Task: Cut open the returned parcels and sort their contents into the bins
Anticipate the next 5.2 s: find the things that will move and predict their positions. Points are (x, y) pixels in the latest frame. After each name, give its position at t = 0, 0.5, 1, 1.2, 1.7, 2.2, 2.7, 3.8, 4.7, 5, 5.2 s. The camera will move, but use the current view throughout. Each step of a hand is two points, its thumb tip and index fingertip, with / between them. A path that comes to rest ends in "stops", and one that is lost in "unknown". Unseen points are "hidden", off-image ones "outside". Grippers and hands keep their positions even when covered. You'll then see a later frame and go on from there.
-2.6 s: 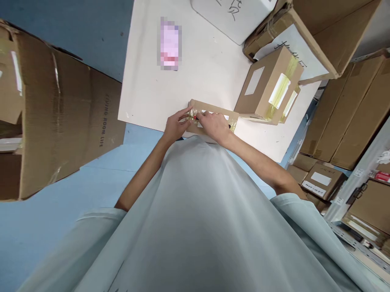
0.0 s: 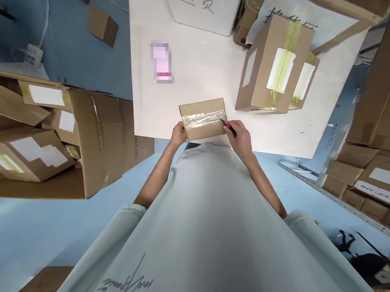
red and black utility knife: (230, 127) (205, 132) (191, 129) (190, 129) (190, 142) (223, 141) (230, 127) hidden (228, 123) (228, 117) (233, 128)
right hand: (227, 125)/(222, 124) (203, 134)/(205, 125) (189, 132)/(192, 120) (187, 131)/(191, 121) (191, 149)/(195, 140) (220, 145)/(223, 135) (230, 132)/(230, 122) unknown

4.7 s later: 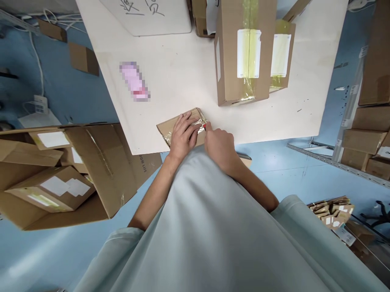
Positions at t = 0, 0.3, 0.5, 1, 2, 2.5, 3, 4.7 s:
small cardboard parcel: (182, 129) (181, 126) (182, 128) (179, 130) (195, 124) (193, 125) (193, 127) (193, 119)
red and black utility knife: (205, 127) (215, 118) (230, 125) (242, 116) (195, 133) stops
left hand: (199, 128)/(201, 126) (199, 127)/(200, 124) (196, 128)/(196, 124) (164, 137)/(157, 130) (167, 126)/(171, 121) (170, 128)/(170, 127) (170, 134)/(172, 125) (179, 140)/(173, 117)
right hand: (208, 133)/(208, 124) (208, 127)/(205, 122) (215, 133)/(210, 125) (237, 125)/(235, 116) (220, 124)/(221, 124) (217, 122)/(219, 125) (216, 123)/(223, 122) (211, 96)/(226, 85)

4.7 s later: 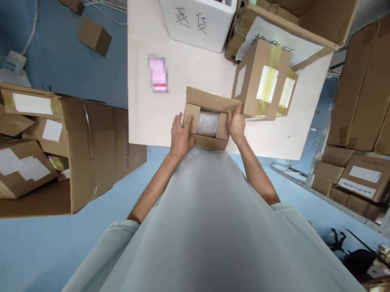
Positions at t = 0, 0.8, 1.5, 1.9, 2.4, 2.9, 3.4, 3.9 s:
small cardboard parcel: (209, 122) (202, 128) (210, 132) (207, 126) (207, 128) (208, 136) stops
yellow and blue book: hidden hidden hidden (221, 132) (216, 122) (220, 115) (222, 118) (275, 124)
white foam wrapping sheet: (208, 123) (208, 123) (220, 129) (210, 122) (217, 114) (227, 119) (222, 108) (209, 118)
left hand: (190, 138)/(191, 116) (177, 132)/(179, 120) (206, 134)/(211, 127) (215, 138)/(216, 133) (207, 126)/(208, 126) (212, 122)/(207, 118) (206, 118)/(205, 116) (183, 123)/(196, 123)

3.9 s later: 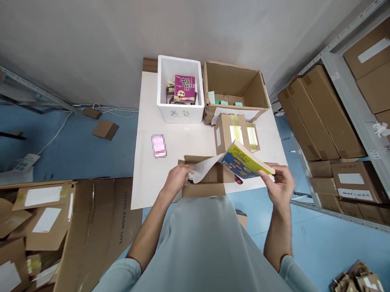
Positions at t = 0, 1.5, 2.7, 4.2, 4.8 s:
yellow and blue book: (245, 161) (218, 163) (219, 145) (215, 149) (220, 147)
white foam wrapping sheet: (204, 168) hidden (218, 174) stops
left hand: (184, 176)/(194, 174) (207, 168)/(205, 163) (203, 149)/(193, 138) (196, 151)/(199, 151) (198, 154)/(197, 148)
right hand: (258, 171)/(264, 169) (234, 147)/(236, 148) (236, 145)/(227, 143) (228, 148)/(221, 147) (227, 154)/(220, 150)

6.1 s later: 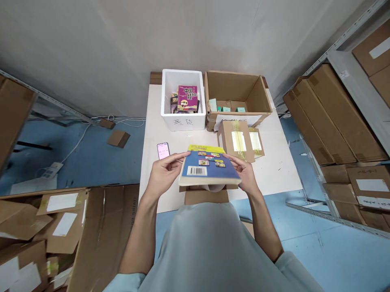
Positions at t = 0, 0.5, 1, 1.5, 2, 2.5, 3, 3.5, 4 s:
small cardboard parcel: (207, 194) (207, 194) (207, 194) (207, 194) (207, 194) (207, 194) (205, 183) (205, 184) (248, 204)
yellow and blue book: (208, 165) (210, 158) (206, 162) (208, 157) (198, 158) (184, 97) stops
left hand: (192, 163)/(191, 157) (190, 155)/(193, 164) (199, 164)/(191, 151) (210, 173)/(207, 157) (181, 166)/(180, 155) (161, 116)/(157, 111) (184, 179)/(181, 176) (185, 177)/(185, 177) (225, 184)/(220, 185)
right hand: (224, 165)/(220, 157) (224, 160)/(224, 170) (224, 164)/(219, 158) (209, 165)/(206, 158) (204, 157)/(200, 152) (199, 123)/(200, 118) (232, 180)/(235, 180) (229, 187)/(230, 188) (268, 224)/(266, 225)

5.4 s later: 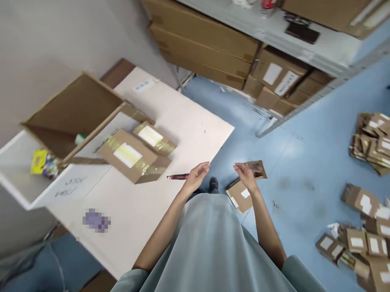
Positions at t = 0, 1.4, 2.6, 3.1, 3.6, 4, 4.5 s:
large taped cardboard parcel with white labels: (133, 157) (121, 199) (132, 203) (133, 207) (140, 203) (130, 213) (137, 213)
left hand: (211, 168)/(210, 164) (113, 233)/(105, 224) (133, 234)/(131, 230) (113, 240)/(119, 229) (137, 239)/(138, 230) (101, 250)/(107, 240) (103, 245)/(114, 236)
right hand: (234, 166)/(233, 166) (133, 230)/(136, 221) (158, 200)/(160, 191) (148, 191)/(155, 182) (161, 197)/(165, 194) (144, 191)/(151, 181) (146, 193)/(153, 183)

